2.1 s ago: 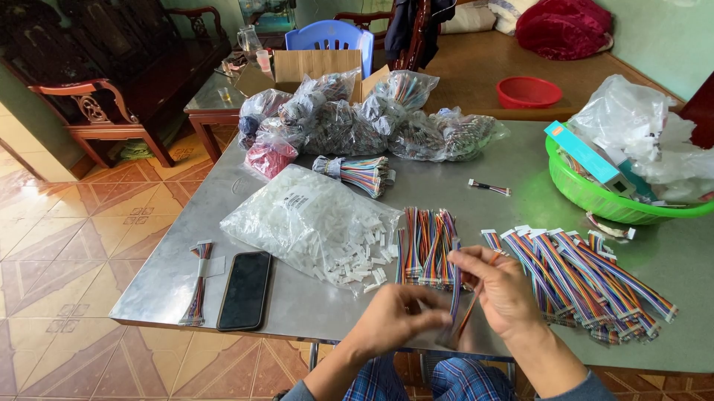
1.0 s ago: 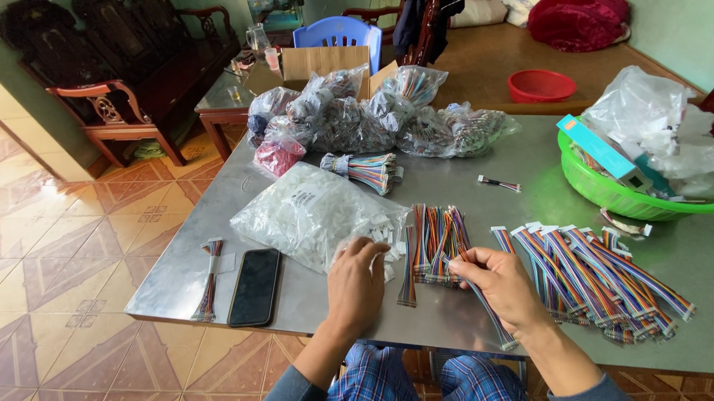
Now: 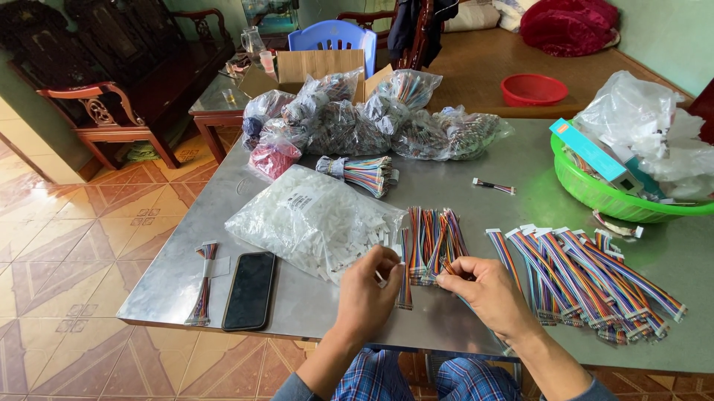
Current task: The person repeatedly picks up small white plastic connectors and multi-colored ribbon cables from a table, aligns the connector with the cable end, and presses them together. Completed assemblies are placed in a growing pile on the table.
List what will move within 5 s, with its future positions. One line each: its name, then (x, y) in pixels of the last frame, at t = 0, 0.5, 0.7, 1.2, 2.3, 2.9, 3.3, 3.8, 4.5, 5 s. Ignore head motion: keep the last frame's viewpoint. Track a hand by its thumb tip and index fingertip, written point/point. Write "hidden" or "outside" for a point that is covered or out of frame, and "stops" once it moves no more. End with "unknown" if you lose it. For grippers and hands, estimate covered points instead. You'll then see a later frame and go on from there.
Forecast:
multi-colored ribbon cable: (474, 303) (468, 301) (464, 300) (461, 300) (463, 308) (462, 304) (461, 304) (457, 303) (451, 305) (468, 285)
small white plastic connector: (390, 265) (418, 269) (421, 272) (424, 275) (425, 282) (425, 279) (424, 279) (423, 272) (421, 267) (471, 232)
left hand: (398, 268)/(397, 268) (417, 269)/(423, 262) (419, 271)/(424, 261) (422, 272)/(427, 267) (421, 283)/(428, 271) (419, 282)/(427, 270) (418, 282)/(426, 271) (416, 269)/(423, 279) (418, 271)/(419, 285) (473, 340)/(458, 333)
right hand: (438, 276)/(450, 291) (439, 274)/(442, 289) (433, 279)/(436, 291) (434, 283)/(437, 295) (436, 285)/(440, 300) (433, 284)/(440, 298) (430, 287)/(432, 299) (428, 280)/(432, 294) (423, 281)/(422, 290) (469, 248)/(466, 248)

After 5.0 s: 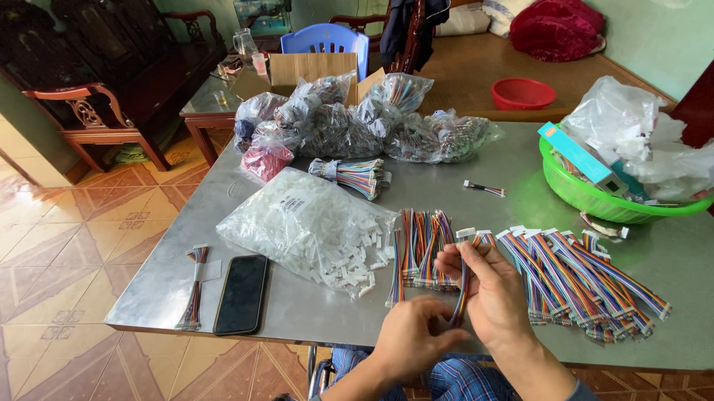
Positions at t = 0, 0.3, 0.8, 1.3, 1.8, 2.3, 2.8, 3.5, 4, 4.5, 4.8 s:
multi-colored ribbon cable: (463, 285) (419, 250) (440, 265) (445, 304) (448, 323) (448, 321) (455, 310) (456, 314) (458, 318) (456, 316) (452, 311)
small white plastic connector: (465, 233) (407, 202) (443, 213) (414, 255) (408, 290) (403, 297) (416, 280) (419, 278) (421, 280) stops
left hand: (468, 340)/(453, 333) (432, 288)/(417, 308) (441, 311)/(431, 320) (440, 291)/(415, 265) (422, 284)/(421, 285) (423, 277)/(417, 288) (415, 277)/(420, 270) (415, 276)/(419, 271) (419, 278)/(424, 272) stops
right hand: (464, 248)/(461, 248) (423, 286)/(421, 279) (444, 267)/(443, 262) (439, 275)/(438, 276) (425, 299)/(436, 306) (427, 285)/(426, 294) (435, 275)/(433, 282) (431, 278)/(429, 286) (435, 279)/(435, 290) stops

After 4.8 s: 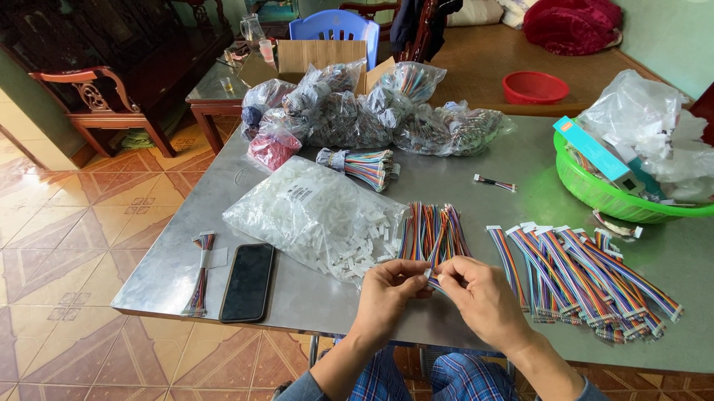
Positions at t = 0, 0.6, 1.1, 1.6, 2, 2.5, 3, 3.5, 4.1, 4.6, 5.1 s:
multi-colored ribbon cable: (457, 306) (458, 300) (457, 299) (455, 299) (458, 303) (451, 304) (450, 315) (455, 316) (531, 268) (528, 270) hidden
small white plastic connector: (430, 275) (428, 275) (428, 274) (427, 274) (426, 269) (424, 269) (419, 268) (423, 269) (508, 222) (514, 228) hidden
multi-colored ribbon cable: (404, 243) (404, 243) (404, 243) (404, 243) (404, 243) (404, 243) (404, 243) (404, 243) (404, 243) (405, 244) (459, 239)
left hand: (424, 277)/(430, 268) (425, 276)/(430, 269) (425, 276)/(430, 267) (423, 275)/(428, 267) (423, 266)/(428, 272) (425, 266)/(429, 276) (415, 260)/(415, 276) (417, 259)/(410, 280) (402, 264)/(397, 266) (389, 269)/(394, 254) (434, 275)/(427, 255)
right hand: (441, 275)/(444, 287) (442, 274)/(444, 289) (437, 275)/(437, 287) (436, 277)/(436, 287) (433, 274)/(432, 282) (431, 275)/(429, 285) (428, 274)/(431, 286) (425, 278)/(426, 290) (511, 234)/(512, 245) (422, 290)/(417, 262) (432, 266)/(432, 279)

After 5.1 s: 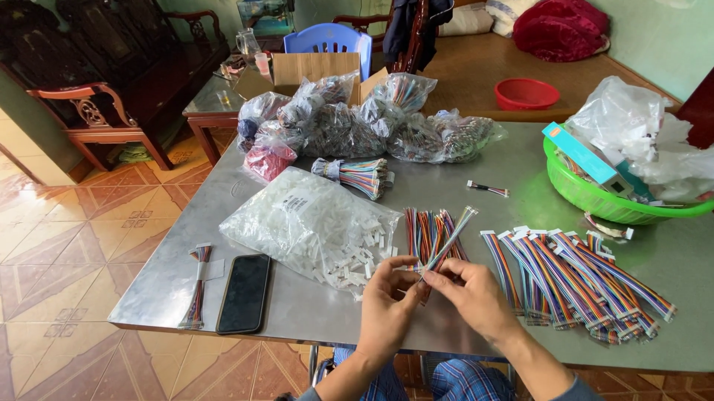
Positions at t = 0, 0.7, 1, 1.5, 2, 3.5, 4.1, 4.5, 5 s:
multi-colored ribbon cable: (446, 247) (431, 248) (439, 248) (454, 275) (464, 303) (465, 312) (462, 303) stops
small white plastic connector: hidden hidden hidden hidden hidden (371, 283) (411, 273) (416, 275) (418, 281)
left hand: (426, 283)/(418, 264) (425, 285)/(405, 263) (429, 287)/(412, 265) (447, 316)/(439, 274) (436, 291)/(437, 275) (382, 277)/(373, 283) (409, 271)/(413, 269) (413, 275)/(418, 267) (414, 279)/(418, 270)
right hand: (425, 275)/(425, 288) (426, 280)/(429, 290) (424, 288)/(422, 283) (445, 273)/(447, 266) (447, 274)/(454, 275) (427, 280)/(434, 292) (432, 279)/(434, 292) (427, 285)/(425, 292) (427, 287)/(435, 302)

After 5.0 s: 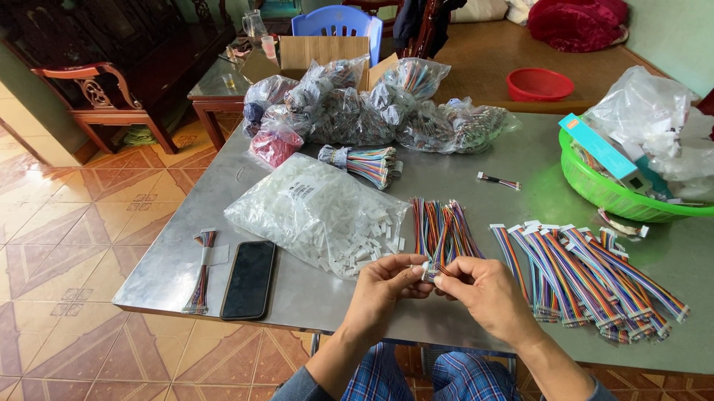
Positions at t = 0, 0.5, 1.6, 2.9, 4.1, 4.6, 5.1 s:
multi-colored ribbon cable: (467, 299) (471, 303) (476, 310) (461, 300) (465, 261) (435, 241) (457, 277)
small white plastic connector: (426, 272) (430, 276) (429, 276) (425, 265) (473, 211) (429, 190) (458, 227)
left hand: (423, 270)/(426, 261) (423, 279)/(430, 265) (424, 278)/(429, 266) (420, 264)/(428, 275) (461, 311)/(457, 317) (440, 285)/(430, 300) (454, 332)/(423, 329)
right hand: (436, 278)/(443, 294) (440, 284)/(446, 296) (438, 282)/(442, 294) (431, 277)/(436, 290) (476, 240)/(450, 244) (436, 275)/(435, 270) (465, 252)/(464, 250)

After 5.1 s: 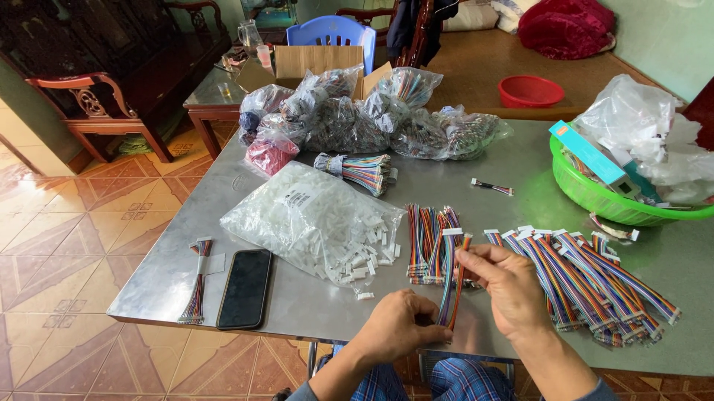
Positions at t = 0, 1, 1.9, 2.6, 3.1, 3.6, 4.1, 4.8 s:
multi-colored ribbon cable: (452, 281) (451, 318) (458, 316) (460, 322) (463, 325) (456, 310) (453, 303) (451, 306)
small white plastic connector: (452, 232) (411, 285) (421, 275) stops
left hand: (450, 336)/(418, 334) (425, 274)/(420, 284) (417, 274)/(421, 269) (420, 276)/(427, 269) (422, 281)/(427, 269) (421, 280)/(424, 270) (420, 279)/(424, 269) (421, 274)/(425, 276)
right hand: (459, 257)/(458, 254) (426, 284)/(422, 287) (436, 278)/(430, 285) (436, 276)/(437, 291) (436, 279)/(433, 291) (434, 279)/(443, 297) (433, 279)/(435, 291) (430, 280)/(432, 292)

